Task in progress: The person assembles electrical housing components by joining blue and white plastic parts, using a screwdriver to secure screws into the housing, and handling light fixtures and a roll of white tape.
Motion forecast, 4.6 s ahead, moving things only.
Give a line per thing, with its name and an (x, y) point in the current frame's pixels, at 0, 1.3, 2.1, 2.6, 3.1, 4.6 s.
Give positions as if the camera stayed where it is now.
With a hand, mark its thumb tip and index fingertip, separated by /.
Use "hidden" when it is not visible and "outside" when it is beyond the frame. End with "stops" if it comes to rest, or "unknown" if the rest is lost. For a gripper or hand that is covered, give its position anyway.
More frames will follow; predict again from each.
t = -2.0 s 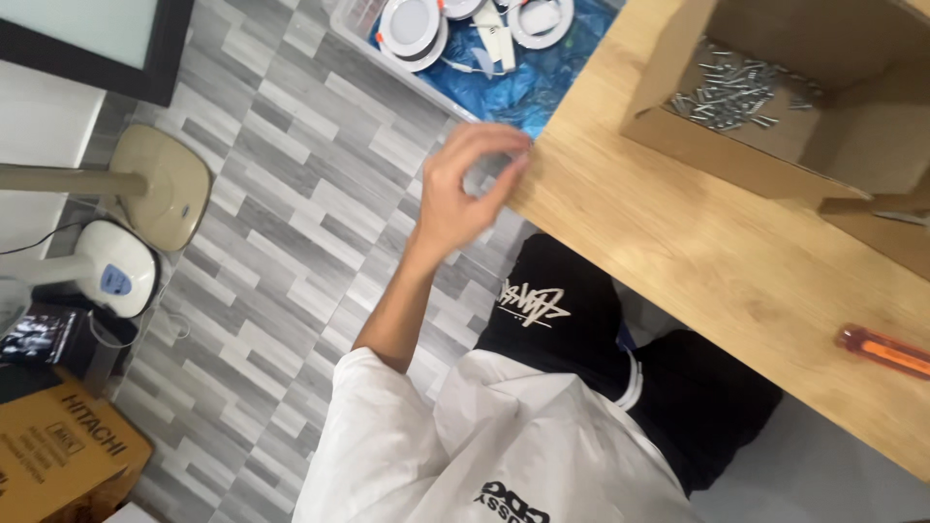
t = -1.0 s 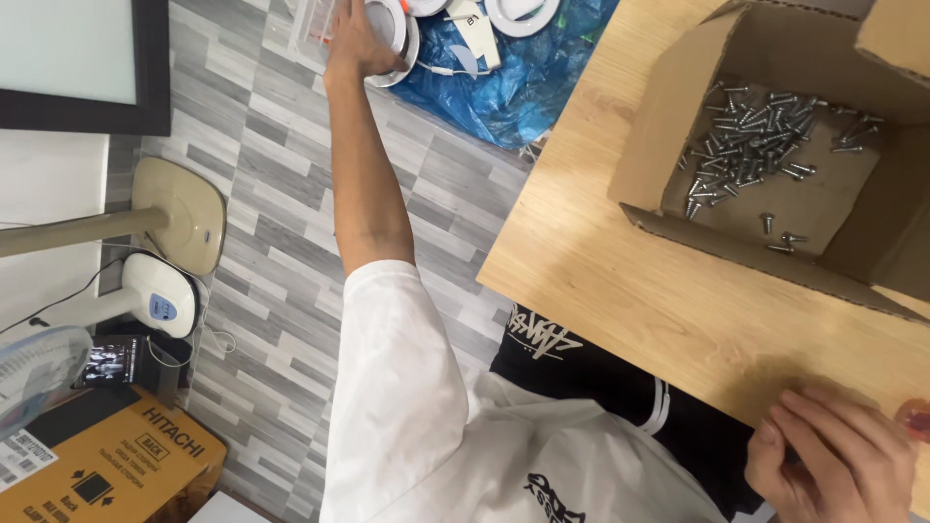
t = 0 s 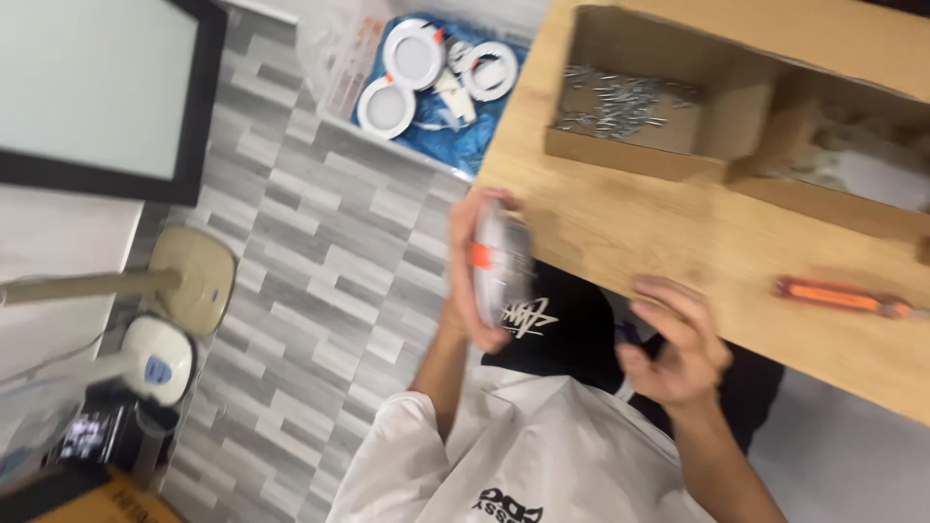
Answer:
grey metal downlight housing with orange clips: (507, 267) (858, 332) (827, 329) (818, 311) (800, 296) (797, 298)
white downlight trim ring: (488, 267) (674, 246) stops
orange-handled screwdriver: (879, 304) (879, 304) (879, 304) (866, 326) hidden (880, 501)
left hand: (507, 348)/(479, 195) (659, 236)/(700, 185) (819, 402)/(840, 274) (800, 370)/(809, 278) (791, 348)/(785, 269) (791, 340)/(790, 273)
right hand: (622, 346)/(639, 302) (857, 338)/(836, 271) (868, 323)/(823, 300) (859, 307)/(860, 292) unknown

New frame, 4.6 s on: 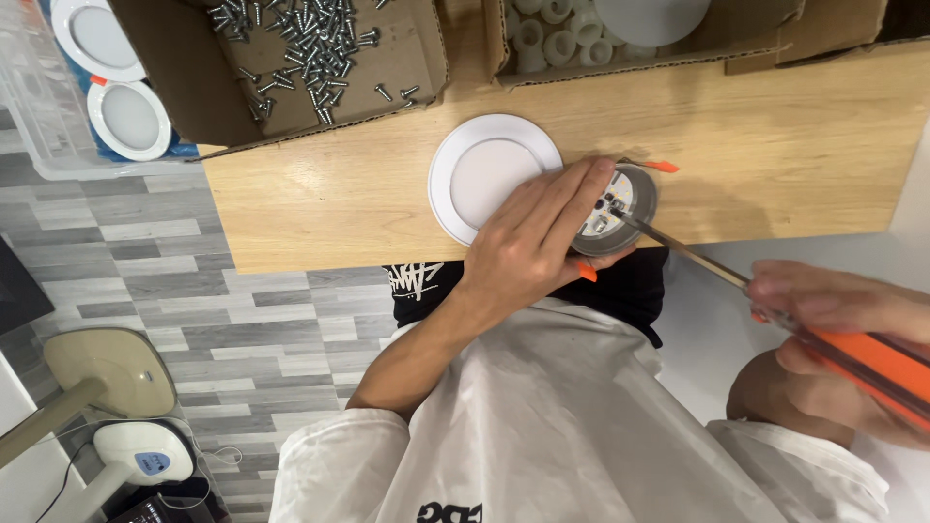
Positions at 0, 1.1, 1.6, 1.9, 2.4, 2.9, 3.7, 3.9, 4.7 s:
grey metal downlight housing with orange clips: (612, 209) (606, 212) (606, 208) (606, 208) (604, 208) (607, 205) (617, 201) (618, 200) (625, 227)
orange-handled screwdriver: (777, 308) (793, 260) (788, 266) (777, 253) (796, 217) (795, 261) (714, 325) (708, 327) (869, 363)
left hand: (636, 233)/(604, 165) (619, 241)/(597, 167) (621, 236)/(597, 165) (618, 244)/(597, 162) (622, 250)/(591, 160) (622, 241)/(594, 160) (621, 232)/(603, 156) (628, 242)/(604, 154) (641, 251)/(625, 194)
right hand: (787, 372)/(808, 316) (850, 311)/(854, 256) (856, 299)/(854, 272) (803, 278)/(813, 275) (884, 240)/(870, 197) (888, 326)/(877, 252) (757, 407)/(675, 357) (793, 447)/(673, 326) outside

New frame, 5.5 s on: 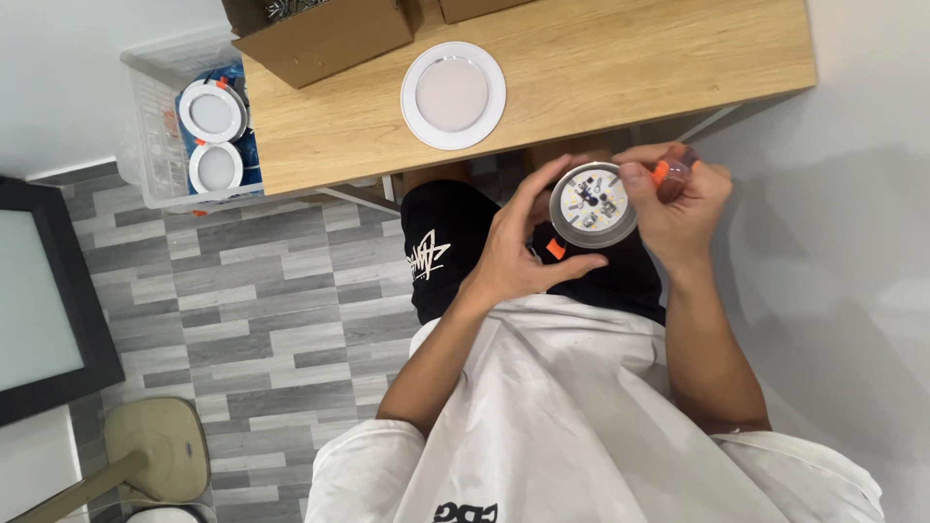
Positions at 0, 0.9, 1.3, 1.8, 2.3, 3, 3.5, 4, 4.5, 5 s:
grey metal downlight housing with orange clips: (593, 205) (590, 212) (592, 210) (543, 205) (543, 213) (547, 213) (547, 207) (519, 212) (512, 225) (529, 232)
orange-handled screwdriver: (668, 177) (669, 178) (641, 169) (601, 188) (607, 192) (611, 197) (624, 214) (581, 250) (739, 263) (707, 253)
left hand: (603, 259)/(568, 156) (568, 249)/(559, 179) (560, 252)/(554, 183) (533, 224)/(510, 167) (532, 226)/(511, 177) (535, 226)/(515, 181) (535, 229)/(508, 169) (503, 226)/(493, 185) (485, 221)/(511, 187) (512, 224)/(536, 196)
right hand: (617, 163)/(620, 160) (631, 172)/(619, 169) (636, 132)/(618, 157) (554, 196)/(561, 166) (549, 215)/(552, 174) (555, 214)/(559, 174) (557, 215)/(573, 177) (547, 232)/(545, 215) (848, 306)/(836, 292) (822, 278)/(802, 275)

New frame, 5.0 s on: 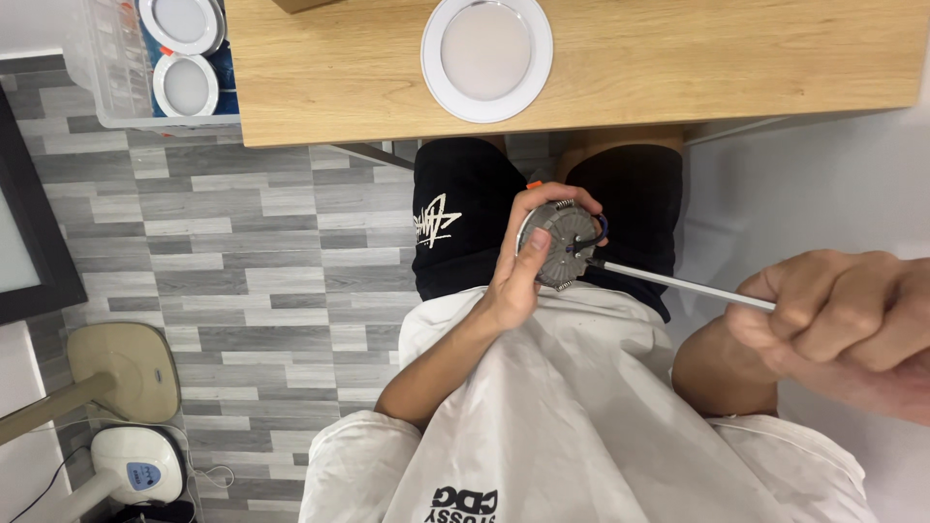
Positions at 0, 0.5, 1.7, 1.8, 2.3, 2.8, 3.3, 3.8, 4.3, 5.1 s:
grey metal downlight housing with orange clips: (559, 243) (569, 246) (563, 252) (563, 252) (567, 255) (578, 264) (572, 256) (549, 228) (555, 202) (595, 63)
orange-handled screwdriver: (767, 305) (742, 315) (764, 294) (761, 294) (759, 301) (740, 314) (740, 326) (643, 233) (632, 211) (709, 73)
left hand: (543, 234)/(573, 198) (558, 227)/(591, 203) (552, 233)/(585, 212) (552, 236)/(585, 212) (556, 238)/(589, 215) (576, 240)/(610, 232) (567, 237)/(593, 209) (546, 226)/(542, 145) (530, 205)/(518, 132) (556, 102)/(504, 49)
right hand: (919, 380)/(872, 350) outside/(861, 381) outside/(864, 347) outside/(856, 345) (923, 373)/(853, 359) outside/(863, 392) outside/(834, 401) (601, 241)/(599, 211) (570, 223)/(597, 209) (606, 97)/(678, 62)

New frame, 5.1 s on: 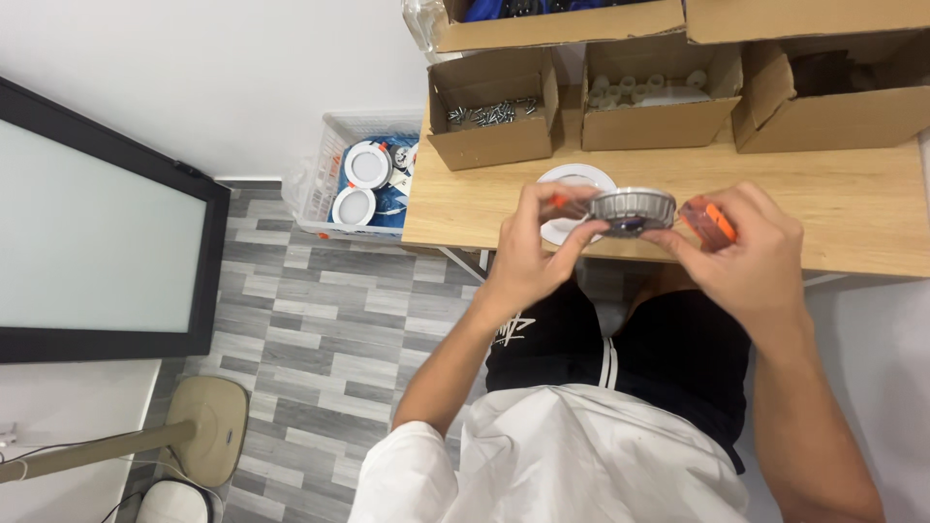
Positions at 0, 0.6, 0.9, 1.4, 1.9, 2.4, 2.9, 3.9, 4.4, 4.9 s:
grey metal downlight housing with orange clips: (632, 211) (625, 11) outside hidden hidden hidden hidden hidden outside outside
white downlight trim ring: (575, 202) (575, 202) (575, 202) (575, 202) (584, 207) (651, 232) (665, 242) (681, 215) (675, 207) (671, 195)
frosted white diffuser disc: (574, 199) (574, 199) (574, 199) (574, 199) (577, 206) (626, 233) (643, 91) (653, 92) stops
orange-handled screwdriver: (709, 224) (702, 219) (699, 227) (756, 214) (763, 175) stops
left hand: (604, 228)/(575, 197) (604, 40)/outside outside (583, 189)/(578, 154) (592, 234)/(574, 183) (647, 273)/(652, 206) (663, 139)/(671, 61) (653, 233)/(673, 201) (641, 228)/(648, 203) (638, 215)/(640, 174)
right hand: (644, 234)/(693, 218) (676, 230)/(680, 195) (679, 239)/(678, 221) (677, 207)/(686, 173) (675, 191)/(683, 163) (682, 207)/(644, 210) (711, 217)/(651, 224) (720, 208)/(704, 191) (713, 215)/(718, 189) (716, 205)/(721, 183)

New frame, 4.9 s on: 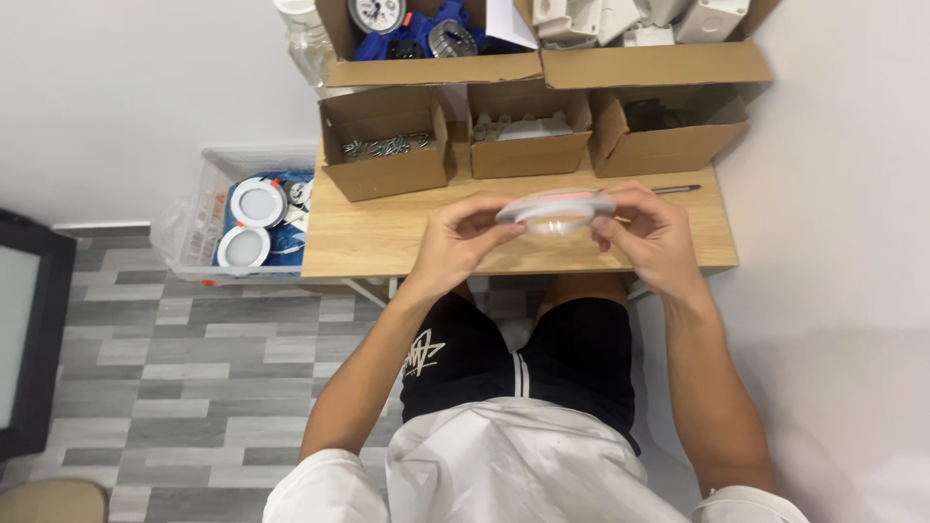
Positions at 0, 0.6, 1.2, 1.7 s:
white downlight trim ring: (555, 212) (669, 3) outside hidden
left hand: (531, 231)/(528, 195) (493, 221)/(495, 208) (496, 228)/(496, 219) (474, 240)/(478, 230)
right hand: (591, 219)/(592, 200) (696, 19)/(704, 9) outside (554, 154)/(550, 160)

